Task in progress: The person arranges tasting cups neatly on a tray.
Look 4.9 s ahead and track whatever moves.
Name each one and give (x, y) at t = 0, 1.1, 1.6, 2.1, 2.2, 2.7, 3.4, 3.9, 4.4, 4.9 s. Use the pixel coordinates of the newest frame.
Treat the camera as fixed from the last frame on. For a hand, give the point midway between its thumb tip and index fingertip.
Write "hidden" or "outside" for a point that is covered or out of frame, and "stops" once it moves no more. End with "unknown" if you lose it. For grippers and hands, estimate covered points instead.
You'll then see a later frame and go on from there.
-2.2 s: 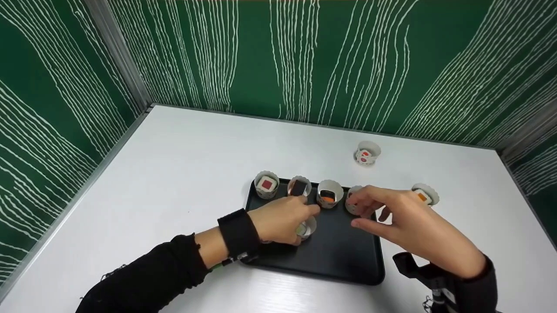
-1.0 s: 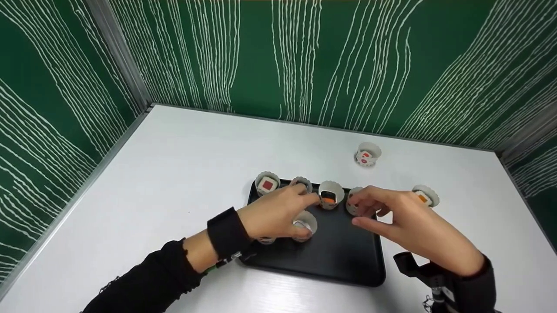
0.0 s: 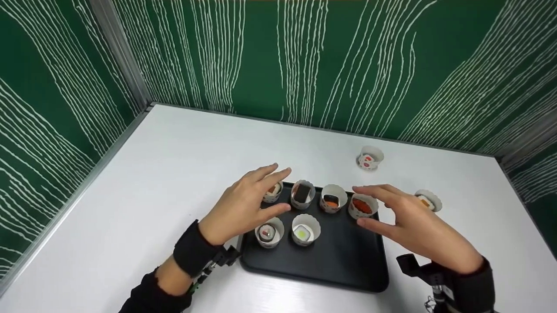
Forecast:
paper cup with red-dot sushi: (370, 158) (370, 158) (370, 157) (367, 156) (367, 157) (367, 159) (371, 161) (372, 162) (367, 174) (347, 196)
left hand: (301, 187) (299, 193) (298, 193) (299, 194) (300, 194) (299, 194) (300, 194) (301, 194) (305, 195) (312, 201)
right hand: (365, 202) (380, 160) (376, 154) (372, 155) (372, 156) (372, 159) (375, 157) (376, 165) (369, 172) (350, 191)

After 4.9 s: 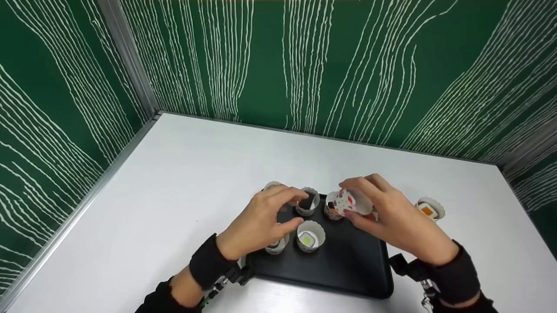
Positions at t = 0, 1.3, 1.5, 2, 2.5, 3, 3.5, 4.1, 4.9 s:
paper cup with red-dot sushi: (352, 203) (331, 224) (331, 223) (330, 219) (329, 219) (331, 224) (345, 230) (352, 240) (346, 244)
left hand: (317, 208) (330, 222) (329, 221) (332, 221) (339, 221) (351, 222) (361, 232) (366, 239) (359, 244)
right hand: (354, 198) (334, 222) (336, 222) (344, 219) (357, 232) (366, 233) (417, 221) (428, 220) (425, 222)

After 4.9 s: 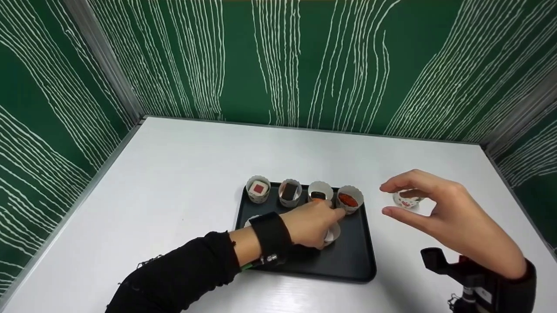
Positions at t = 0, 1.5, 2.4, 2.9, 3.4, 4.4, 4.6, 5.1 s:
paper cup with orange-square sushi: (408, 197) (408, 197) (408, 197) (408, 197) (408, 197) (406, 193) (404, 193) (396, 193)
left hand: (341, 230) (329, 187) (285, 170) (281, 173) (283, 178) (283, 179) (285, 180) (290, 185)
right hand: (394, 202) (392, 197) (376, 183) (395, 173) (407, 181) (410, 191) (407, 191) (398, 189)

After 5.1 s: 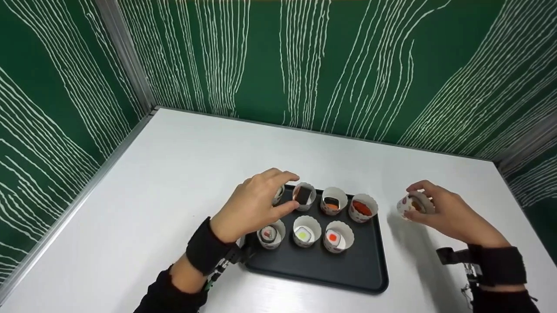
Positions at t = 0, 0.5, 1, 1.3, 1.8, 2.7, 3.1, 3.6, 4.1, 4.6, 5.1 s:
paper cup with orange-square sushi: (415, 206) (399, 204) (374, 208) (363, 210) (347, 217) (333, 213) (327, 208) (320, 210) (319, 217) (324, 217) (350, 220)
left hand: (310, 190) (316, 197) (327, 206) (332, 211) (339, 218) (337, 211) (334, 208) (338, 209) (336, 217) (339, 217) (362, 223)
right hand: (414, 201) (401, 199) (377, 204) (366, 206) (351, 212) (340, 211) (347, 210) (345, 218) (356, 220) (406, 207) (453, 205)

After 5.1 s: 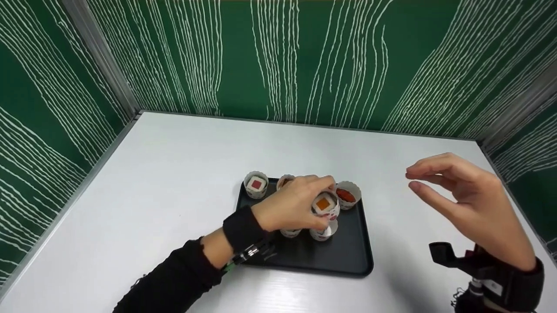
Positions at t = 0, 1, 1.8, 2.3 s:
paper cup with orange-square sushi: (325, 205) (362, 225) (361, 234) (361, 234)
left hand: (342, 208) (373, 230) (370, 237) (371, 239)
right hand: (424, 183) (425, 182) (419, 183) (406, 185)

